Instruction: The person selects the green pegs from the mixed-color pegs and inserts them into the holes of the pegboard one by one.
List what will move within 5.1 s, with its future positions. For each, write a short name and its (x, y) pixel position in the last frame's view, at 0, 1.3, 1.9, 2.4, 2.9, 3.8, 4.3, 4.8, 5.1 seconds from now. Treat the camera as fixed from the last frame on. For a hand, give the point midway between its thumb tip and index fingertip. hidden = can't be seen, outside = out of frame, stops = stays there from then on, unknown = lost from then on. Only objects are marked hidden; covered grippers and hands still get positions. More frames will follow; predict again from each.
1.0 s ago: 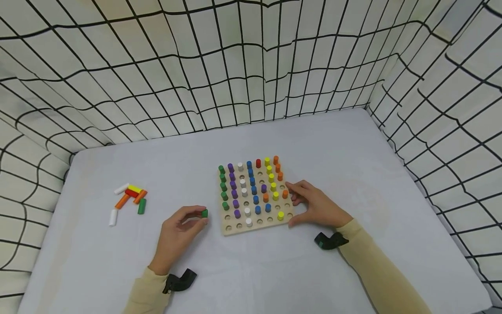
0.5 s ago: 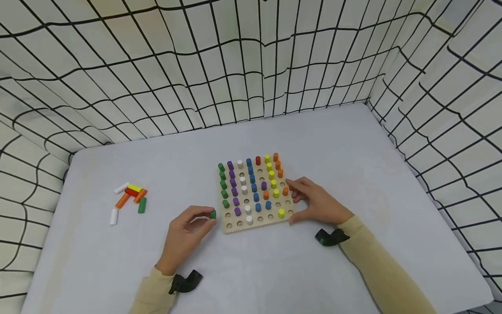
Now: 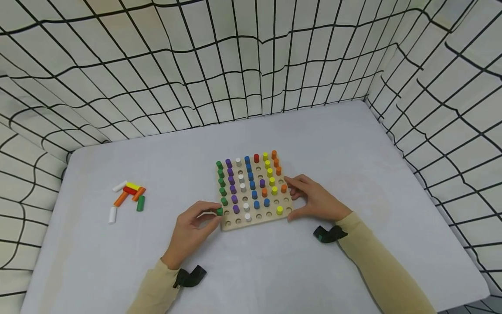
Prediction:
left hand: (213, 214) (217, 211) (217, 212) (216, 210) (205, 208) (156, 193) (145, 196) (131, 197) (132, 199)

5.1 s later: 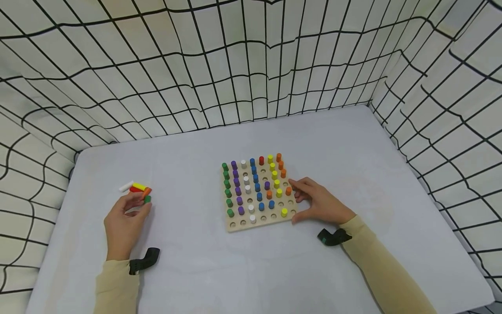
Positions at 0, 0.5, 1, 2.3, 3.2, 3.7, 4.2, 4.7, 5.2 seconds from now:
green wooden peg: (147, 200) (150, 200) (155, 201) (179, 198) (210, 208) (222, 213) (229, 217) stops
left hand: (139, 199) (141, 200) (145, 201) (173, 197) (202, 205) (214, 212) (220, 219) (223, 220) (224, 220)

